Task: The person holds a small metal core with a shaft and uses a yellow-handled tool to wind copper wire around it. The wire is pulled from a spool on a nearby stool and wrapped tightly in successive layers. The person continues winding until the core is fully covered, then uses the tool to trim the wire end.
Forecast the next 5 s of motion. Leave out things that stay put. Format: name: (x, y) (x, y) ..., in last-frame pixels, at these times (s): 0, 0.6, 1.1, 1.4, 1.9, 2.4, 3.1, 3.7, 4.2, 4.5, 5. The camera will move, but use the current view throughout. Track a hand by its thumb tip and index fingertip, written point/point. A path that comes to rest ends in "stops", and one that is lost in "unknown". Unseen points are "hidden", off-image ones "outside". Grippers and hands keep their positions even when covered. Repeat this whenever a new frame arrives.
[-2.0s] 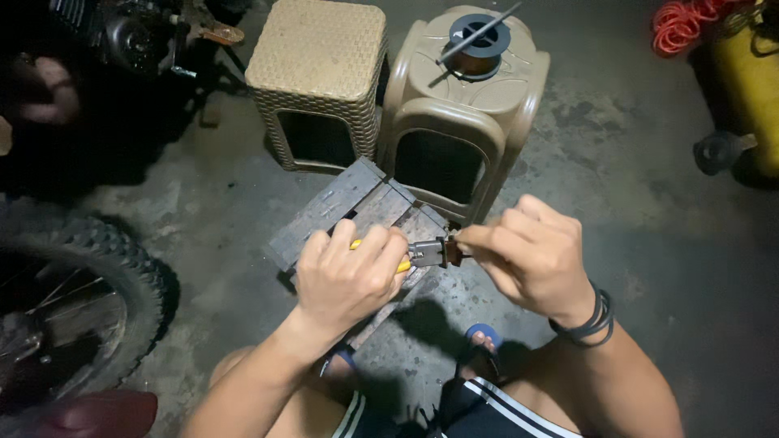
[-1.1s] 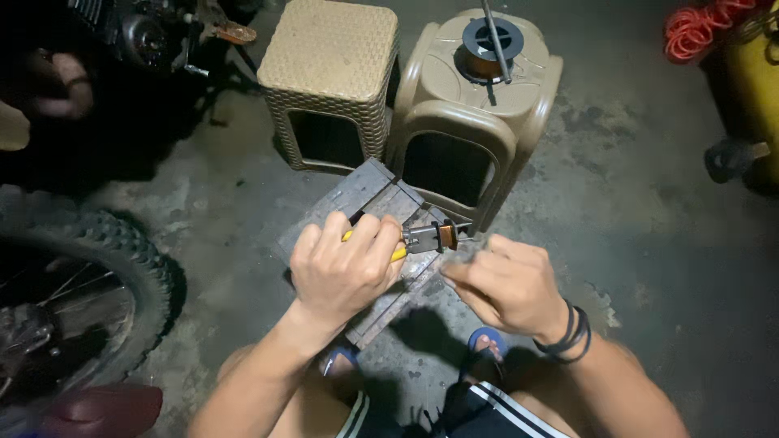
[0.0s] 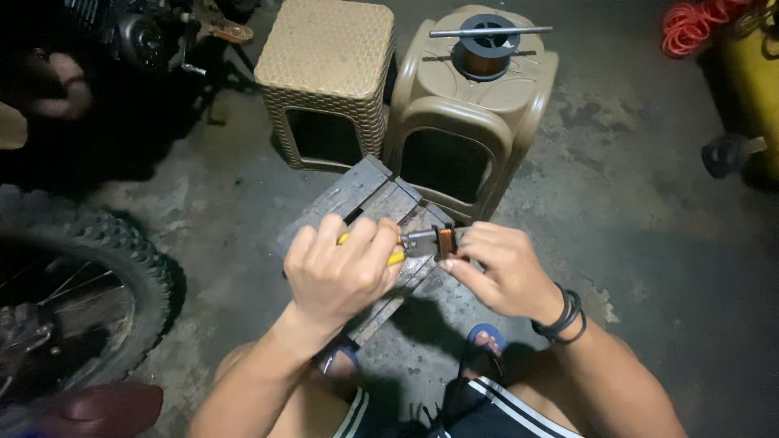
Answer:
yellow-handled pliers: (402, 248) (420, 261) (407, 255) (404, 242) (425, 264) (418, 263) (419, 258) (413, 258) (406, 242) (418, 258) (424, 267)
small core wound with copper wire: (446, 242) (464, 260) (452, 250) (447, 236) (469, 264) (464, 259) (461, 254) (457, 253) (446, 234) (461, 254) (468, 265)
left hand: (389, 244)/(380, 232) (409, 253)/(401, 249) (397, 247)/(388, 237) (394, 236)/(385, 227) (415, 257)/(407, 247) (405, 259)/(397, 247) (407, 251)/(399, 243) (399, 254)/(391, 243) (397, 237)/(386, 229) (410, 252)/(399, 243) (415, 257)/(407, 249)
right hand: (443, 259)/(451, 265) (469, 233)/(465, 231) (447, 259)/(447, 263) (451, 275)/(447, 273) (474, 244)/(468, 241) (458, 251)/(446, 251) (474, 249)/(469, 245) (456, 262)/(461, 264) (463, 270)/(461, 266) (471, 233)/(465, 231) (465, 216)/(458, 216)

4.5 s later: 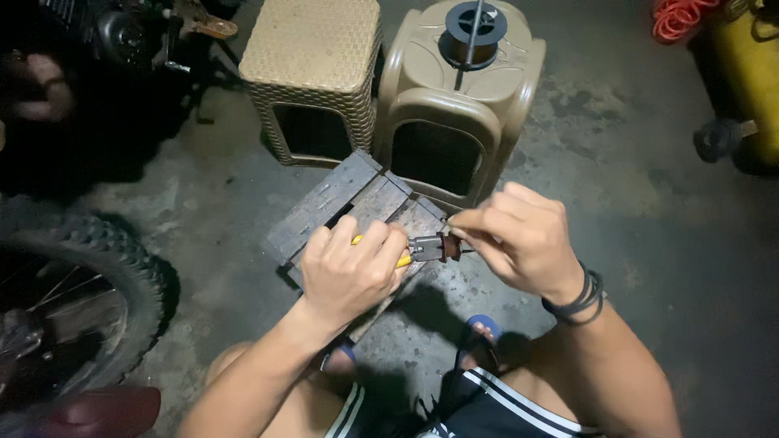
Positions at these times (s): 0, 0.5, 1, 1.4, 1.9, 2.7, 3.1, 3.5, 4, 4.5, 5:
yellow-handled pliers: (408, 252) (413, 261) (386, 231) (398, 241) (414, 270) (399, 238) (416, 264) (395, 241) (404, 246) (414, 267) (400, 228)
small core wound with copper wire: (450, 247) (457, 257) (427, 220) (438, 235) (459, 270) (442, 232) (460, 265) (437, 234) (439, 239) (457, 267) (435, 217)
left hand: (399, 246)/(388, 237) (404, 251)/(395, 243) (379, 226)/(365, 220) (392, 233)/(380, 231) (401, 263)/(394, 252) (391, 232)/(380, 226) (405, 257)/(398, 249) (388, 234)/(377, 230) (395, 237)/(385, 241) (407, 259)/(397, 253) (403, 236)/(399, 221)
right hand: (459, 225)/(453, 224) (454, 208)/(446, 209) (420, 260)/(428, 266) (458, 254)/(451, 247) (452, 216)/(446, 217) (458, 260)/(452, 254) (458, 218)/(450, 219) (434, 249)/(446, 257) (448, 243)/(447, 242) (452, 232)/(447, 237) (442, 230)/(445, 236)

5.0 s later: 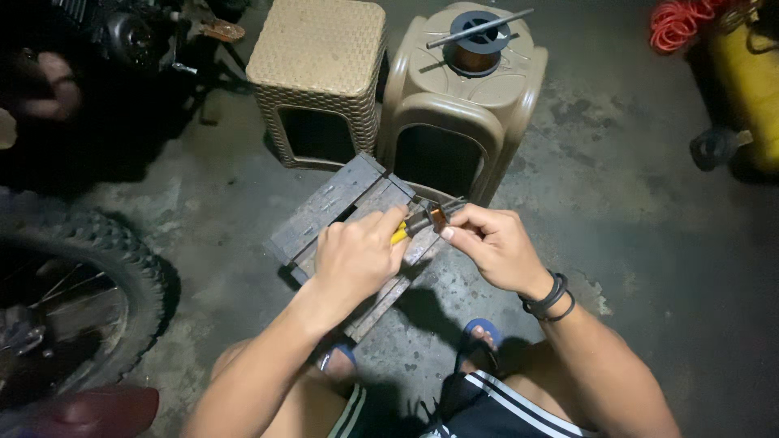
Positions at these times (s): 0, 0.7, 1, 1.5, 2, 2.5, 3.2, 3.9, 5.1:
yellow-handled pliers: (404, 229) (420, 229) (423, 242) (424, 255) (426, 261) (430, 268) (413, 241) (422, 258) (428, 270)
small core wound with copper wire: (438, 218) (438, 220) (439, 235) (450, 254) (454, 262) (457, 268) (438, 238) (446, 255) (454, 271)
left hand: (407, 236)/(403, 221) (409, 250)/(412, 225) (410, 243)/(422, 221) (417, 253)/(422, 229) (415, 249)/(419, 240) (417, 249)/(421, 243) (399, 230)/(400, 220) (400, 245)/(407, 235) (409, 253)/(414, 246)
right hand: (446, 231)/(449, 237) (447, 233)/(443, 234) (448, 234)/(445, 235) (455, 234)/(446, 236) (457, 237)/(448, 237) (456, 227)/(450, 229) (457, 263)/(452, 260) (449, 221)/(444, 221) (439, 221)/(433, 223)

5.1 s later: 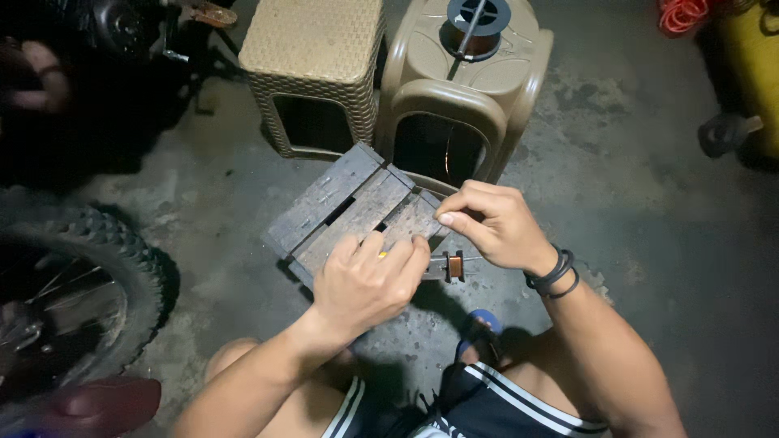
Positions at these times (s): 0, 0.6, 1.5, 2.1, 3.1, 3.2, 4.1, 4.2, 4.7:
yellow-handled pliers: (427, 266) (433, 273) (417, 244) (423, 261) (420, 255) (423, 259) (406, 237) (409, 240) (423, 260)
small core wound with copper wire: (454, 266) (460, 273) (441, 241) (450, 259) (446, 253) (449, 257) (430, 231) (434, 235) (450, 259)
left hand: (408, 249)/(413, 241) (411, 255)/(420, 249) (399, 233)/(401, 225) (399, 246)/(409, 235) (399, 244)/(404, 233) (401, 247)/(407, 234) (390, 229)/(390, 216) (390, 232)/(392, 221) (399, 246)/(407, 235)
right hand: (439, 215)/(433, 216) (454, 203)/(448, 204) (458, 255)/(448, 249) (440, 216)/(435, 218) (452, 232)/(446, 227) (450, 214)/(441, 215) (444, 270)/(438, 265) (451, 266)/(443, 263) (448, 208)/(441, 210)

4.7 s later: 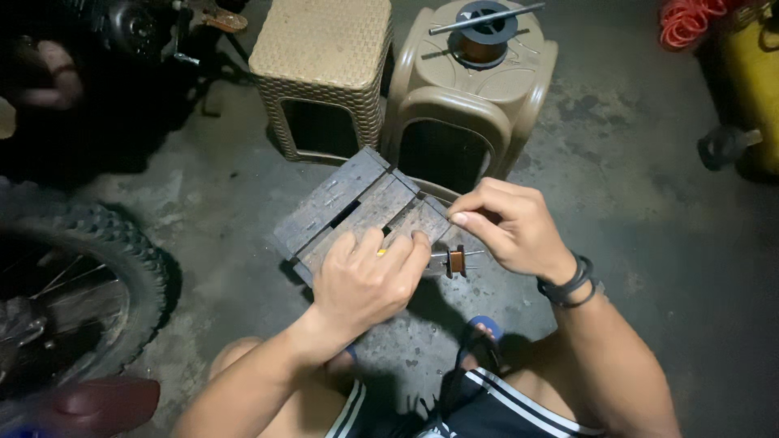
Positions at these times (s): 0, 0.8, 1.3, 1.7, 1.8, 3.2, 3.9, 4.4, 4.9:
yellow-handled pliers: (430, 263) (412, 240) (425, 259) (426, 258) (416, 246) (421, 248) (426, 249) (427, 257) (409, 232)
small core wound with copper wire: (456, 262) (438, 236) (452, 256) (453, 257) (442, 243) (448, 245) (451, 246) (454, 255) (432, 227)
left hand: (406, 248)/(414, 238) (391, 230)/(395, 219) (404, 246)/(409, 235) (403, 245)/(410, 234) (396, 234)/(400, 223) (403, 240)/(405, 230) (406, 236)/(409, 228) (404, 242)/(410, 234) (394, 220)/(392, 213)
right hand: (454, 212)/(447, 214) (459, 263)/(448, 261) (457, 215)/(449, 217) (441, 217)/(434, 220) (440, 238)/(432, 236) (445, 234)/(440, 233) (460, 229)/(457, 227) (448, 219)/(444, 224) (451, 268)/(446, 263)

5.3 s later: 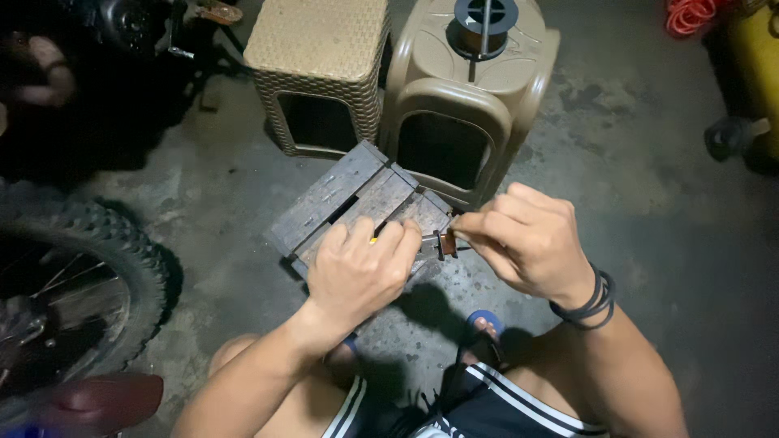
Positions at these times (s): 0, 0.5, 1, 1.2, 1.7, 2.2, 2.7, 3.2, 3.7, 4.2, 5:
yellow-handled pliers: (421, 246) (426, 259) (429, 261) (418, 247) (411, 232) (427, 257) (408, 240) (418, 243) (429, 263) (404, 232) (429, 255)
small core wound with copper wire: (447, 243) (453, 256) (455, 259) (443, 244) (437, 228) (452, 255) (435, 235) (444, 241) (455, 260) (431, 228) (455, 255)
left hand: (399, 234)/(403, 225) (401, 246)/(409, 234) (403, 246)/(411, 237) (398, 235)/(401, 226) (395, 223)/(395, 215) (404, 245)/(410, 234) (392, 229)/(391, 220) (398, 231)/(400, 225) (406, 246)/(412, 238) (388, 224)/(388, 217) (404, 242)/(408, 234)
right hand: (461, 229)/(457, 228) (456, 211)/(453, 211) (451, 213)/(446, 214) (443, 235)/(437, 236) (462, 259)/(457, 256) (456, 217)/(450, 219) (436, 249)/(436, 252) (468, 247)/(459, 242) (451, 210)/(447, 211) (439, 262)/(443, 264) (457, 216)/(451, 217)

